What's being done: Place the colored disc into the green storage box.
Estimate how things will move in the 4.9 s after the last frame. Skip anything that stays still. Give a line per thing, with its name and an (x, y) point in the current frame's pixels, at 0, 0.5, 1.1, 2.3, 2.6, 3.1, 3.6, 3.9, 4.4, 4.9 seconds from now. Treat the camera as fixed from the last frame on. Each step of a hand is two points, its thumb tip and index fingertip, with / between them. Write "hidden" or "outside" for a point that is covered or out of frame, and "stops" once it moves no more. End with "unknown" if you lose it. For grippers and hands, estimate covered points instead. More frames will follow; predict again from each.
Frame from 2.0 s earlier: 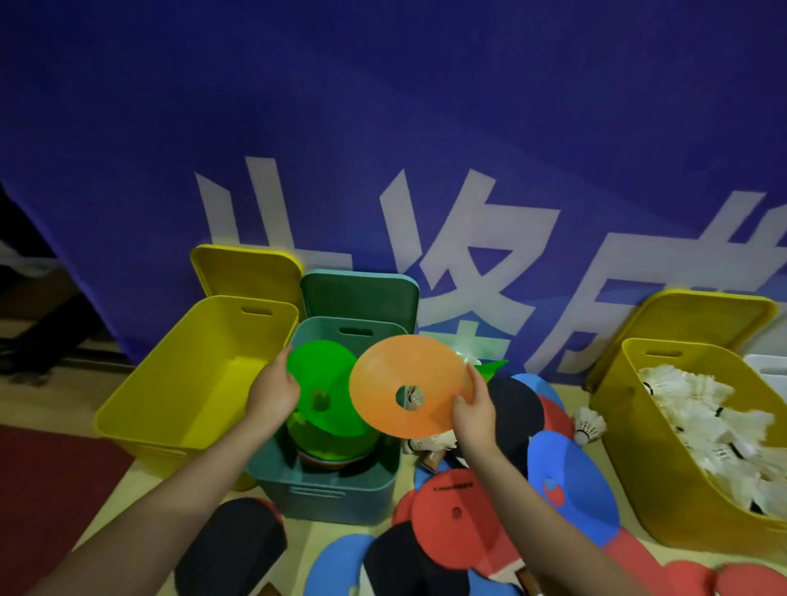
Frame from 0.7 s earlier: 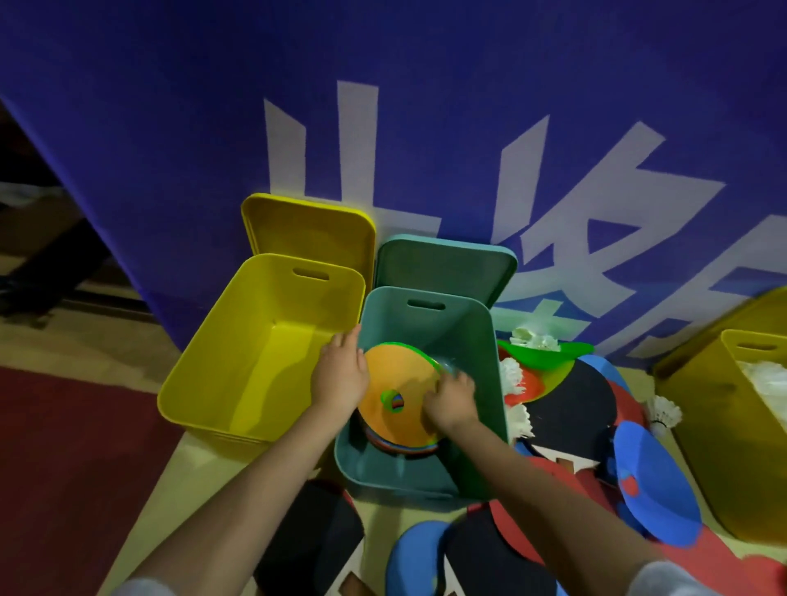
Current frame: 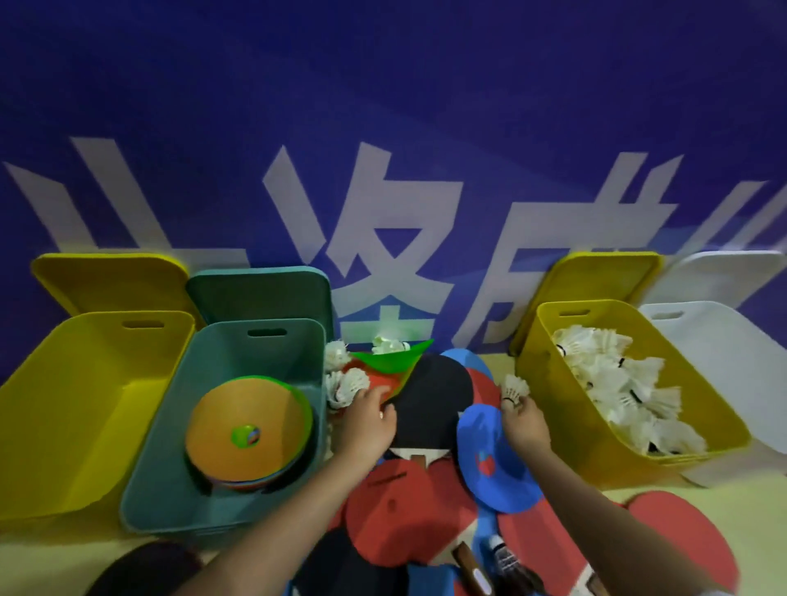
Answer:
white shuttlecock: (514, 391) (511, 389) (507, 387) (608, 331) (663, 389) (638, 383) (653, 383) hidden hidden hidden
white shuttlecock: hidden (383, 420) (375, 426) (552, 360) (628, 345) (631, 297) (611, 315) (600, 320) hidden hidden
left hand: (387, 404)/(389, 387) (380, 411)/(373, 388) (385, 461)/(370, 407) (555, 362)/(530, 335) (627, 353)/(592, 323) (624, 302)/(601, 275) (595, 312)/(580, 296) (525, 340)/(517, 322) (381, 441)/(352, 416) (363, 427)/(349, 412)
right hand: (509, 407)/(515, 403) (497, 384)/(523, 374) (502, 393)/(519, 377) (611, 334)/(623, 313) (662, 403)/(661, 371) (636, 390)/(631, 359) (652, 385)/(646, 355) (606, 355)/(603, 332) (450, 372)/(440, 357) (388, 343)/(385, 339)

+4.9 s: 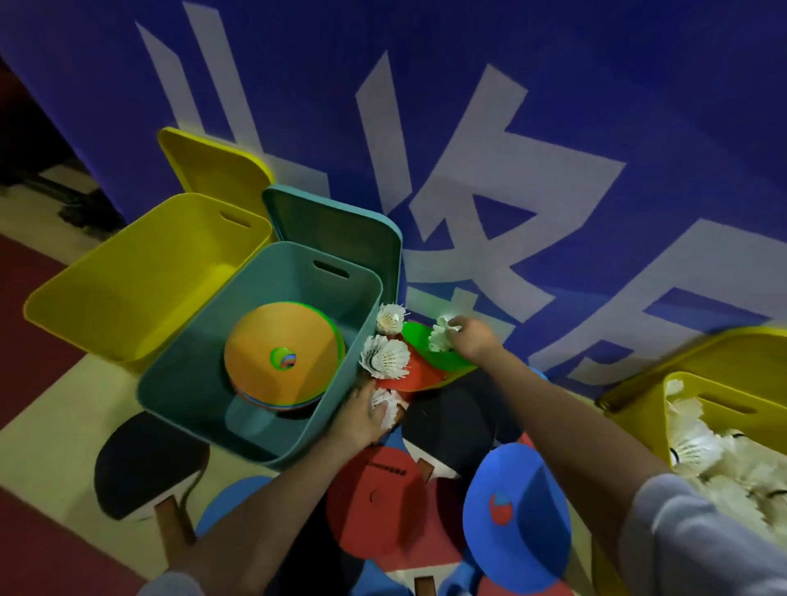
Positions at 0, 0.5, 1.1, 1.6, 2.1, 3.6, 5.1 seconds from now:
white shuttlecock: (386, 406) (387, 412) (598, 455) (761, 528) (777, 561) hidden hidden
white shuttlecock: (443, 333) (449, 338) (741, 435) outside outside hidden hidden
white shuttlecock: (385, 356) (385, 356) (385, 356) (385, 356) (385, 356) (394, 367) (719, 510)
white shuttlecock: (458, 337) (458, 337) (458, 337) (458, 337) (458, 337) (433, 339) outside
left hand: (383, 406)/(378, 382) (376, 391)/(380, 411) (592, 428)/(620, 436) (770, 508)/(776, 495) (782, 563)/(776, 530) (391, 350)/(397, 353) (768, 548)/(724, 490)
right hand: (448, 331)/(449, 324) (465, 331)/(460, 332) (773, 428)/(761, 427) outside outside (432, 353)/(449, 351) outside

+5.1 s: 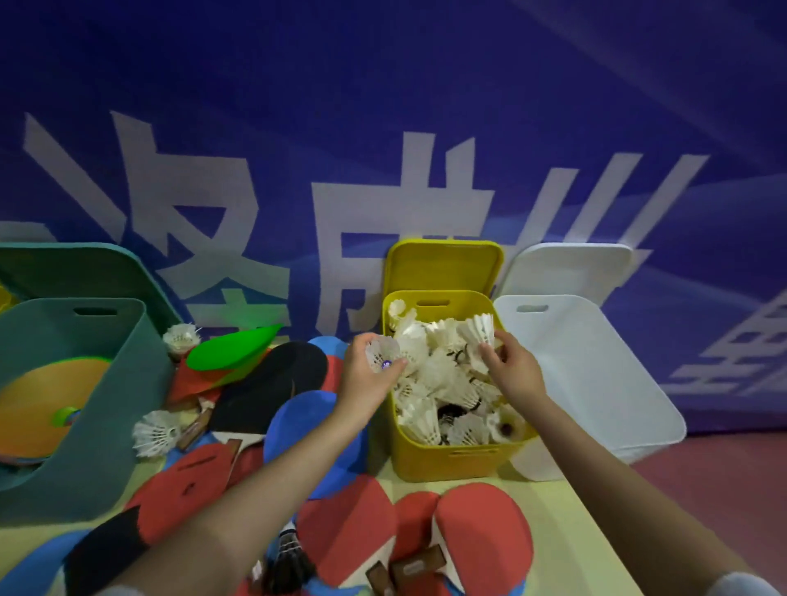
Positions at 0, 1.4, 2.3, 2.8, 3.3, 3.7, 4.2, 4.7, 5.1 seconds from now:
green disc cone: (232, 348) (232, 348) (235, 345) (144, 334) (102, 335) (5, 373) (58, 385) (57, 398) (57, 398)
yellow disc cone: (243, 367) (243, 367) (250, 358) (254, 353) (278, 340) (224, 344) (214, 348) (88, 362) (76, 412)
white shuttlecock: (384, 354) (406, 349) hidden hidden hidden hidden hidden hidden hidden
white shuttlecock: (478, 335) (487, 373) hidden hidden hidden hidden hidden hidden hidden
left hand: (408, 362)/(385, 341) (364, 351)/(371, 339) (183, 360)/(183, 332) (65, 354)/(52, 322) (3, 359)/outside outside outside outside outside
right hand: (479, 342)/(488, 332) (420, 345)/(419, 329) (291, 337)/(286, 346) (266, 346)/(271, 342) (308, 350)/(311, 338) (258, 360)/(267, 337) (245, 358)/(250, 327) (96, 377)/(121, 334) (44, 424)/(102, 387)

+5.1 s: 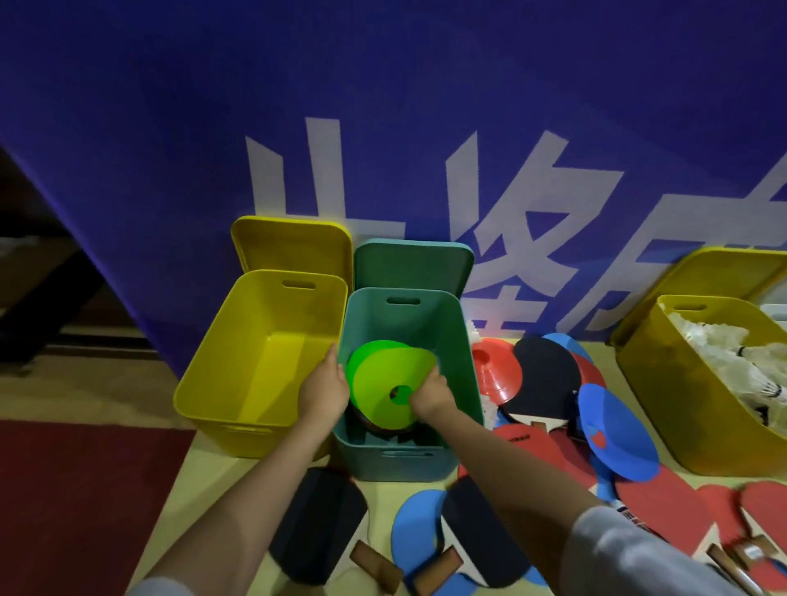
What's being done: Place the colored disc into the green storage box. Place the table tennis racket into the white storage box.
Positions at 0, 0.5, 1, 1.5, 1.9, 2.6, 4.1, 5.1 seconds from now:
yellow disc cone: (395, 387) (375, 383) (375, 383) (375, 383) (375, 383) (375, 383) hidden hidden
red disc cone: (494, 370) (494, 370) (494, 370) (499, 366) (531, 368) (574, 375) (402, 356) (402, 356)
blue disc cone: (616, 431) (616, 431) (604, 432) (593, 434) (603, 428) (605, 404) (422, 350) (392, 381)
left hand: (339, 363)/(330, 338) (453, 352)/(455, 326) (529, 395)/(515, 376) (517, 374)/(494, 352) (558, 398)/(532, 354) (547, 357)/(539, 345) (365, 313)/(367, 296) (519, 374)/(515, 352)
right hand: (414, 395)/(439, 366) (527, 345)/(523, 329) (642, 438)/(654, 437) (631, 430)/(643, 424) (638, 413)/(632, 411) (664, 406)/(660, 389) (465, 344)/(471, 307) (543, 350)/(535, 344)

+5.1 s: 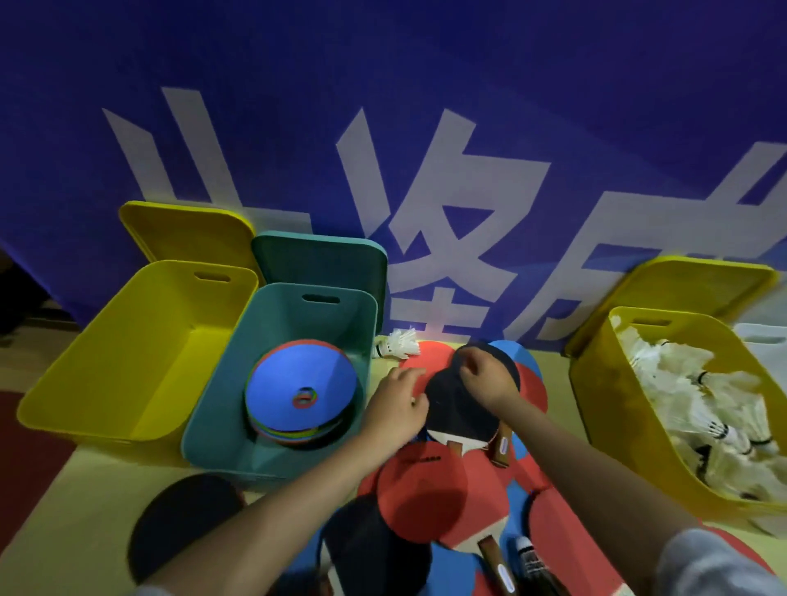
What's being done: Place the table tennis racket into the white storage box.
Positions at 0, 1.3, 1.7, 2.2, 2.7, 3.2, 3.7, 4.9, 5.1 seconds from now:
white shuttlecock: hidden (448, 368) (547, 389) (703, 375) (712, 323) (690, 327) (700, 326) hidden hidden
white shuttlecock: (400, 344) (479, 344) (631, 367) (734, 362) (728, 374) (709, 365) hidden hidden hidden
left hand: (420, 393)/(423, 367) (446, 362)/(434, 355) (532, 376)/(524, 380) (667, 364)/(655, 357) (678, 319)/(660, 307) (671, 322)/(653, 301) (618, 303)/(622, 294) (398, 357)/(390, 330) (396, 355)/(392, 330)
right hand: (463, 365)/(460, 356) (489, 349)/(483, 338) (639, 376)/(640, 365) (739, 366)/(733, 354) (730, 381)/(711, 359) (727, 370)/(719, 357) (692, 350)/(680, 331) (481, 400)/(485, 389) (484, 407)/(489, 387)

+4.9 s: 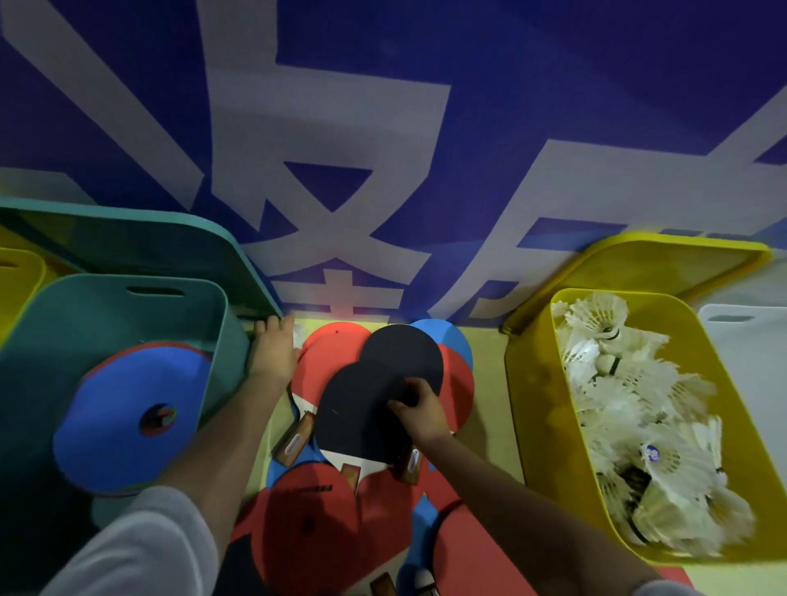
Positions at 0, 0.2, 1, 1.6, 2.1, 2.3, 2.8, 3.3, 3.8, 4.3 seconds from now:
white shuttlecock: (293, 333) (296, 332) (496, 313) (706, 398) (673, 396) (679, 402) (679, 402) (679, 402) hidden hidden
black table tennis racket: (364, 415) (365, 414) (642, 380) outside outside (761, 402) (676, 408) (784, 473) (784, 473) hidden
left hand: (297, 347)/(287, 312) (292, 347)/(288, 314) (501, 313)/(487, 284) (717, 396)/(686, 358) (658, 393)/(666, 373) (707, 375)/(694, 356) (555, 349)/(558, 320) (549, 366)/(548, 348) (334, 462)/(343, 439) (278, 547)/(270, 509)
right hand: (392, 405)/(401, 386) (394, 415)/(404, 385) (695, 353)/(694, 323) outside outside outside/(782, 365) (685, 411)/(699, 396) outside/(776, 326) (495, 470)/(483, 452) (385, 508)/(398, 475)

